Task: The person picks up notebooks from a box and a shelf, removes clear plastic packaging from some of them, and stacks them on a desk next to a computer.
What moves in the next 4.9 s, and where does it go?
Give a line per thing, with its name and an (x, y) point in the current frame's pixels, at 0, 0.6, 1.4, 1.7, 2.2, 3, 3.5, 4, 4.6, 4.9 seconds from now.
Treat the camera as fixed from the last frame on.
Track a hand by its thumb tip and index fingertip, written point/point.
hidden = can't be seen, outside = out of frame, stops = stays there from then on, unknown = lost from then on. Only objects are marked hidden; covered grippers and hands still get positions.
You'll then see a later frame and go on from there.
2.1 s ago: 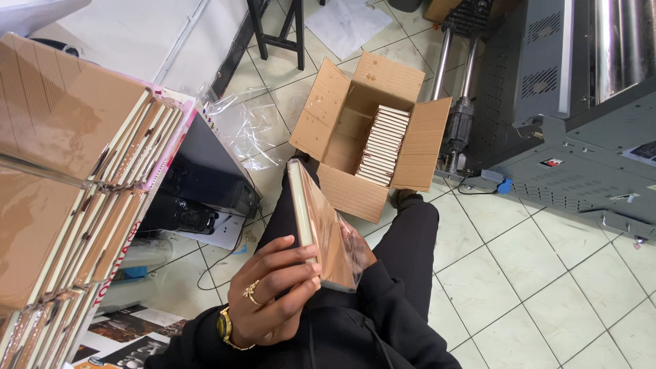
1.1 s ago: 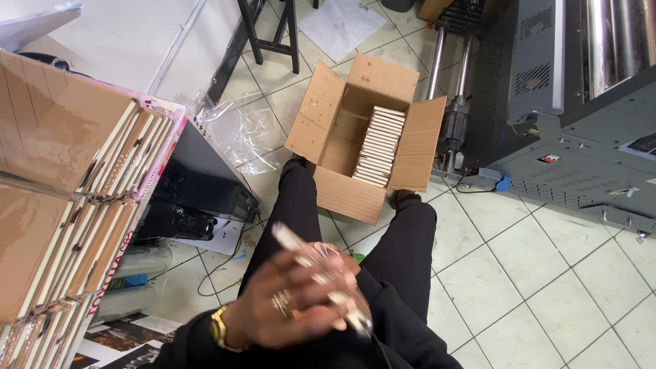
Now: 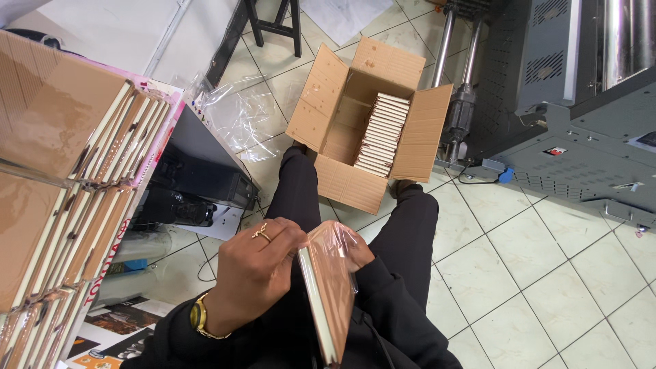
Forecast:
tan notebook with diagonal lines: (327, 287) (314, 273) (368, 185) (379, 182) (384, 175) (387, 165) (408, 109) (396, 75) (388, 103) (393, 92)
clear plastic sleeve: (327, 285) (306, 287) (185, 188) (270, 187) (236, 108) stops
left hand: (289, 235)/(301, 240) (276, 271)/(305, 263) (73, 205)/(75, 196) (212, 173)/(216, 172) (248, 137)/(246, 136) (289, 130)/(289, 132) (356, 133)/(353, 134) (364, 118)/(363, 120) (369, 116)/(368, 118) (371, 115)/(369, 117)
right hand: (336, 228)/(324, 229) (334, 244)/(326, 236) (393, 208)/(404, 191) (401, 206)/(410, 193) (404, 201)/(414, 191) (407, 192)/(416, 185) (421, 135)/(429, 128) (402, 88)/(403, 79) (388, 114)/(393, 106) (386, 119)/(394, 102)

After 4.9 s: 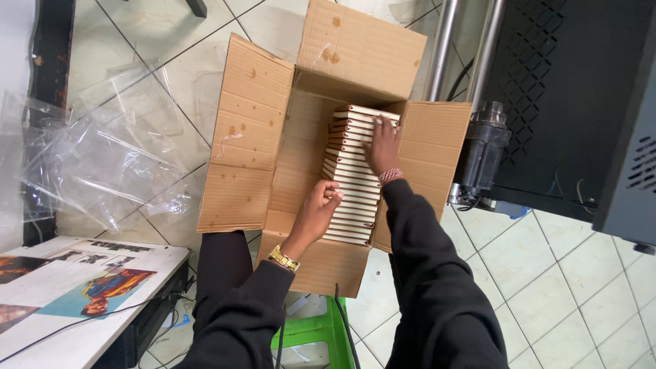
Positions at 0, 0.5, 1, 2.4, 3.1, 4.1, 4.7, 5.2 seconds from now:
left hand: (340, 197)/(337, 187) outside/(323, 293) outside unknown
right hand: (361, 143)/(373, 117) (335, 282)/(330, 256) outside outside outside unknown

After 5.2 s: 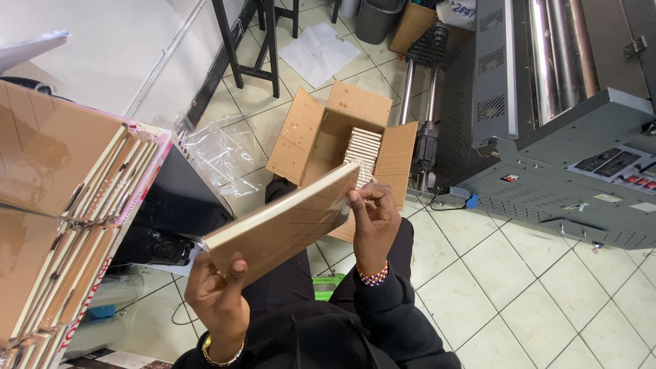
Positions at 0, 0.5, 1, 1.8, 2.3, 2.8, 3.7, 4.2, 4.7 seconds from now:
tan notebook with diagonal lines: (282, 225) (287, 228) (264, 223) (312, 220) (355, 203) (380, 224) (367, 243) (360, 247) (331, 252)
clear plastic sleeve: (284, 225) (282, 233) (258, 227) (285, 230) (322, 210) (334, 226) (327, 250) (326, 251) (236, 234)
left hand: (242, 260)/(231, 254) (222, 241)/(220, 235) (205, 238)/(202, 233) (254, 236)/(239, 199) (300, 254)/(295, 232) (314, 274)/(316, 285) (339, 295)/(332, 304) (327, 293)/(322, 302) (186, 295)/(172, 283)
right hand: (352, 192)/(358, 197) (379, 189)/(379, 196) (371, 228)/(353, 228) (347, 229)/(327, 221) (348, 233)/(331, 218) (358, 231)/(336, 226) (324, 260)/(320, 252) (324, 254)/(322, 255) (355, 245)/(343, 237)

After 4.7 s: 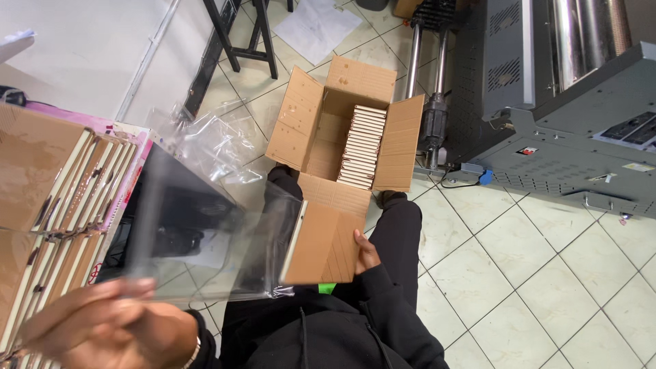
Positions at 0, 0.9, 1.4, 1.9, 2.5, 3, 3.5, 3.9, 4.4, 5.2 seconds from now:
tan notebook with diagonal lines: (322, 244) (339, 198) (333, 197) (326, 193) (355, 137) (359, 88) (361, 103) (366, 100) stops
clear plastic sleeve: (215, 234) (236, 148) (220, 145) (213, 141) stops
tan notebook with diagonal lines: (29, 167) (29, 167) (29, 167) (29, 167) hidden hidden hidden hidden hidden outside
clear plastic sleeve: (29, 167) (29, 167) (29, 167) (29, 167) hidden hidden hidden hidden hidden outside
left hand: (131, 318)/(127, 300) (230, 153)/(232, 152) (224, 175)/(220, 173) (238, 166)/(240, 166) (337, 145)/(338, 146) (323, 124)/(328, 131) (326, 123)/(330, 131) (326, 120)/(326, 125) (272, 109)/(276, 101) (52, 187)/outside
right hand: (356, 231)/(344, 222) (364, 224)/(362, 219) (361, 226)/(358, 221) (356, 221)/(354, 216) (364, 160)/(380, 151) (377, 101)/(372, 96) (373, 121)/(374, 114) (355, 157)/(357, 153) (323, 227)/(329, 213) (311, 252)/(319, 248)

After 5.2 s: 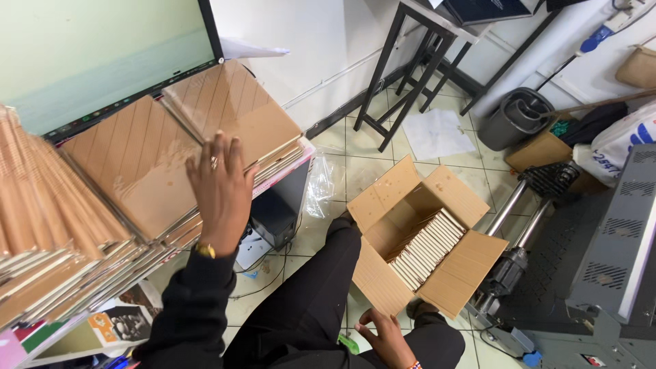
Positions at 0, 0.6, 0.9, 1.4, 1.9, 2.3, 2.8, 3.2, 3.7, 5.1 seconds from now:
tan notebook with diagonal lines: (232, 111) (306, 196) (387, 350) (389, 313) (366, 304) (358, 306) (367, 329) (363, 292) (350, 296) (338, 295)
clear plastic sleeve: (232, 111) (306, 196) (387, 350) (389, 313) (366, 304) (358, 306) (369, 332) (365, 294) (351, 297) (339, 296)
left hand: (256, 167)/(235, 138) (325, 246)/(327, 256) (373, 354)/(371, 356) (363, 286)/(366, 266) (338, 287)/(334, 271) (335, 298)/(336, 281) (345, 276)/(351, 265) (345, 287)/(342, 269) (333, 271)/(332, 253) (330, 272)/(328, 264)
right hand: (356, 326)/(363, 327) (361, 338)/(365, 329) (446, 333)/(412, 321) outside/(454, 339) (479, 346)/(492, 329) (465, 348)/(462, 348) outside (439, 324)/(459, 327) (456, 328)/(460, 337) (428, 318)/(416, 308)

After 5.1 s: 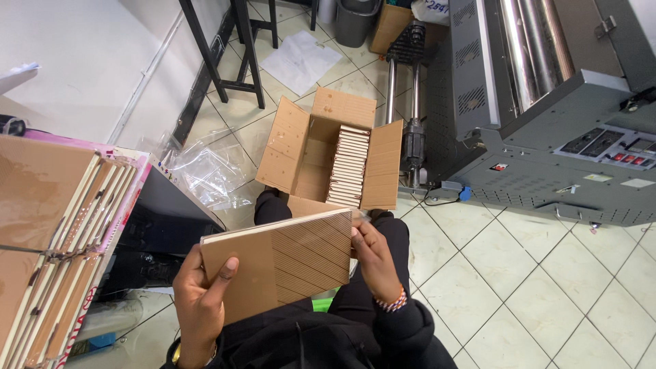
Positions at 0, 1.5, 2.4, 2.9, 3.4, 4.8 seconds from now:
tan notebook with diagonal lines: (277, 264) (329, 246) (319, 259) (327, 256) (298, 257) (352, 201)
clear plastic sleeve: (279, 264) (327, 244) (296, 237) (241, 230) (244, 216) (203, 158)
left hand: (233, 258)/(229, 252) (312, 289)/(325, 299) (270, 287)/(275, 288) (184, 256)/(181, 257) (279, 245)/(236, 224) (297, 206)/(295, 198)
right hand: (351, 230)/(339, 228) (353, 242)/(327, 240) (343, 250)/(331, 243) (358, 249)/(341, 243) (327, 249)/(318, 250) (368, 213)/(373, 204)

